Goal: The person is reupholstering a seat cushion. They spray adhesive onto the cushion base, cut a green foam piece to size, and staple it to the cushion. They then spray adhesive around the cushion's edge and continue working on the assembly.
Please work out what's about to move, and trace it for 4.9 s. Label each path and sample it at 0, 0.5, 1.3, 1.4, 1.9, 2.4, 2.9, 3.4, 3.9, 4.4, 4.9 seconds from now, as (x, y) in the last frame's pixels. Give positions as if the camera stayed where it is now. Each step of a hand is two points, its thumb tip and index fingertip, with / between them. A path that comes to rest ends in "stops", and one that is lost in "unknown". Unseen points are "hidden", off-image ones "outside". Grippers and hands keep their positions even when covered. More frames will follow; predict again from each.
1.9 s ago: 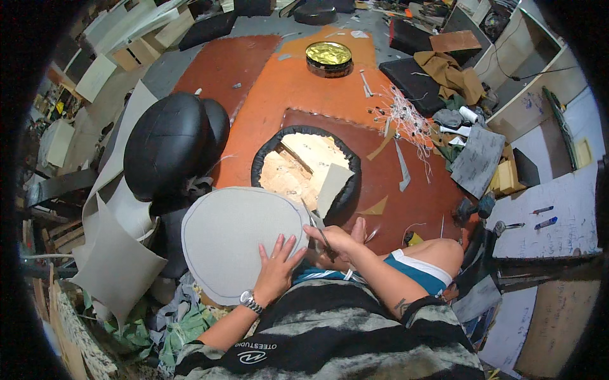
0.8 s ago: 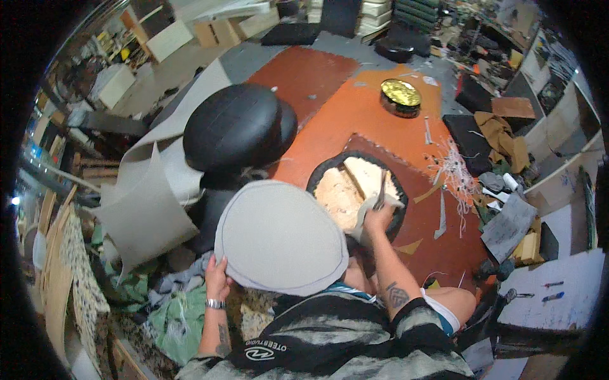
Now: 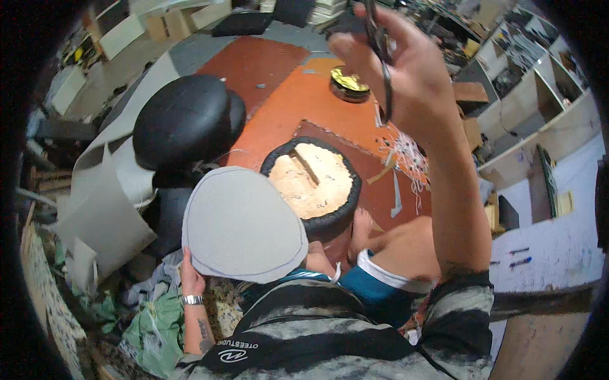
round grey fabric piece with blue outline: (242, 226) (248, 201) (288, 186) (286, 189) (293, 174) (316, 163) (332, 164) (328, 179) (329, 176) (327, 176) (335, 158)
metal scissors: (378, 46) (385, 196) (381, 236) stops
round black cushion with plywood base: (311, 182) (311, 182) (311, 182) (311, 182) (361, 183) (363, 193) (350, 178) (337, 163) stops
left hand: (185, 248)/(195, 246) (208, 191)/(214, 186) (277, 226)/(269, 240) (270, 225)/(263, 241) (278, 207)/(269, 211) (285, 185)/(276, 188) (279, 160)/(278, 164) (283, 176)/(276, 183) (284, 169)/(279, 175) (279, 172)/(276, 178) (297, 147)/(297, 155)
right hand: (340, 49)/(351, 17) (384, 221)/(393, 217) (363, 173)/(364, 176) (353, 169)/(354, 173) (348, 167)/(358, 162) (367, 169)/(374, 164) (380, 155)/(378, 157) (375, 178)/(378, 178) (375, 186)/(380, 186) (378, 188)/(382, 192) (386, 344)/(384, 348)

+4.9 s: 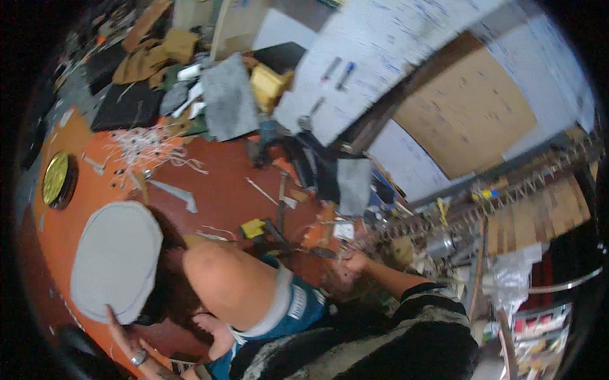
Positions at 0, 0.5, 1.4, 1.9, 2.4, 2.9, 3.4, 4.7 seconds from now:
round grey fabric piece with blue outline: (116, 260) (68, 346) (129, 341) stops
metal scissors: (213, 237) (213, 237) (213, 237) (213, 237) (213, 237) (213, 237) (213, 237) (200, 242)
metal adhesive spray gun: (441, 246) (440, 246) (443, 223) (318, 162) (174, 219) (180, 210) (182, 195) (192, 201)
left hand: (103, 308)/(111, 300) (108, 369)/(116, 361) outside outside/(435, 377) outside outside outside (166, 299)/(152, 275)
right hand: (337, 263)/(341, 262) (423, 256)/(422, 264) (463, 206)/(455, 212) (359, 144)/(336, 143) (180, 210)/(182, 215) (184, 205)/(182, 205) (194, 190)/(194, 196) (217, 257)/(213, 244)

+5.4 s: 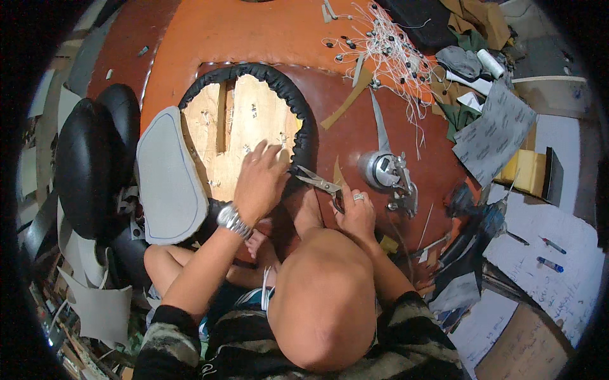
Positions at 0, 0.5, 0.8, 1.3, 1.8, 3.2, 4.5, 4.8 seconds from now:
metal scissors: (327, 187) (327, 184) (327, 184) (322, 181) (323, 187) hidden (331, 219) (331, 219)
metal adhesive spray gun: (389, 175) (389, 175) (389, 175) (389, 175) (389, 175) (386, 168) (362, 157) (364, 158)
left hand: (283, 178)/(283, 168) (293, 168)/(296, 166) (293, 167)/(295, 165) (295, 166)/(291, 164) (219, 142)/(212, 131) (197, 244)/(193, 235) (193, 160)/(192, 162) (201, 184)/(201, 186)
right hand: (335, 205)/(344, 185) (337, 202)/(341, 180) (337, 202)/(340, 180) (332, 194)/(334, 180) (332, 204)/(339, 192) (398, 167)/(404, 160) (377, 169)/(374, 162) (378, 170)/(375, 162)

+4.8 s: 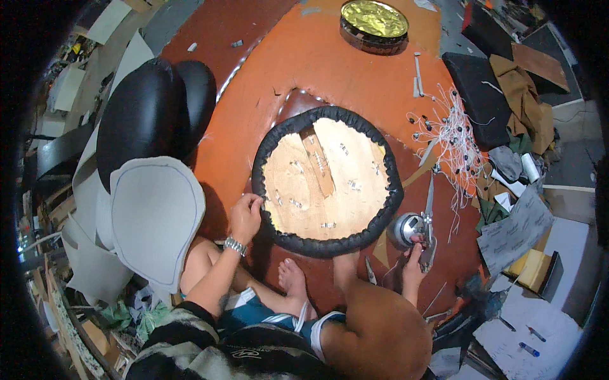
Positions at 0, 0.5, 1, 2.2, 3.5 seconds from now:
metal scissors: (371, 275) (371, 275) (371, 275) (299, 197) (300, 199)
left hand: (258, 201)/(257, 202) (251, 201)/(254, 199) (253, 212)/(254, 208) (269, 197)/(269, 195) (278, 207)/(276, 208)
right hand: (417, 243)/(417, 236) (413, 249)/(420, 243) (403, 273)/(421, 269) (332, 207)/(326, 187) (334, 207)/(327, 192)

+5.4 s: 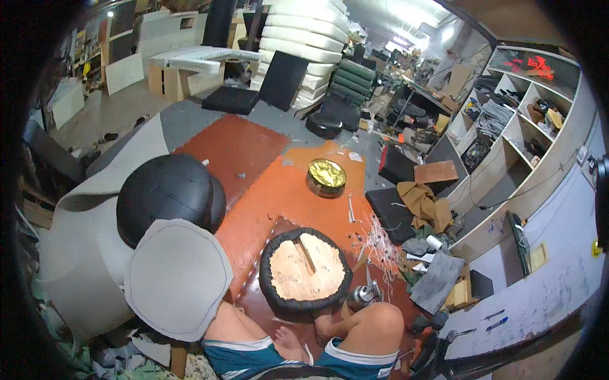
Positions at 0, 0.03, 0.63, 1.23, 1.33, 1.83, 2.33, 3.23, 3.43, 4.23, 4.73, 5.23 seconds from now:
round black cushion with plywood base: (305, 270) (305, 270) (305, 270) (303, 271) (302, 273) (307, 261) (307, 242) stops
metal adhesive spray gun: (366, 294) (366, 294) (366, 294) (365, 298) (365, 297) (366, 294) (365, 277) (362, 277) (362, 277) (361, 277) (359, 279) (362, 271)
left hand: outside outside outside (264, 303)/(267, 313) (262, 299)/(268, 309) (262, 281)/(266, 282) (271, 272)/(266, 265) (218, 337)/(215, 325) (218, 337)/(214, 324) (222, 335)/(216, 326) (225, 334)/(219, 325) (231, 331)/(228, 323)
right hand: (281, 328)/(277, 328) (281, 328)/(278, 329) outside (368, 332)/(382, 317) (367, 322)/(379, 308) (368, 307)/(368, 307) (375, 285)/(372, 283) (357, 290)/(362, 282) (357, 290)/(362, 281) (359, 292)/(362, 283) (354, 291)/(362, 282) (368, 272)/(366, 269)

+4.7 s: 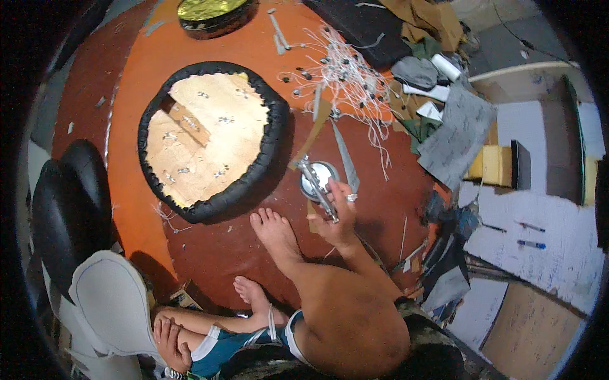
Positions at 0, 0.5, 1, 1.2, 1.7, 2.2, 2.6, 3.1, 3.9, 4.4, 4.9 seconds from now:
metal adhesive spray gun: (317, 182) (317, 172) (316, 169) (300, 186) (259, 218) (306, 178) (274, 197) (296, 187) (393, 178) (393, 180) (391, 176)
left hand: (184, 342)/(175, 328) (184, 341)/(178, 327) (184, 342)/(179, 329) (184, 343)/(179, 328) (185, 344)/(180, 330) (184, 343)/(180, 329) (185, 343)/(180, 329) (184, 343)/(180, 330) (184, 342)/(179, 330) (182, 334)/(178, 325) (184, 345)/(175, 341)
right hand: (314, 208)/(326, 181) (331, 171)/(327, 157) (324, 176)/(326, 156) (311, 196)/(312, 175) (282, 228)/(269, 205) (317, 190)/(319, 170) (287, 206)/(289, 184) (304, 197)/(307, 177) (405, 186)/(398, 182) (378, 202)/(391, 205) (278, 150)/(269, 155)

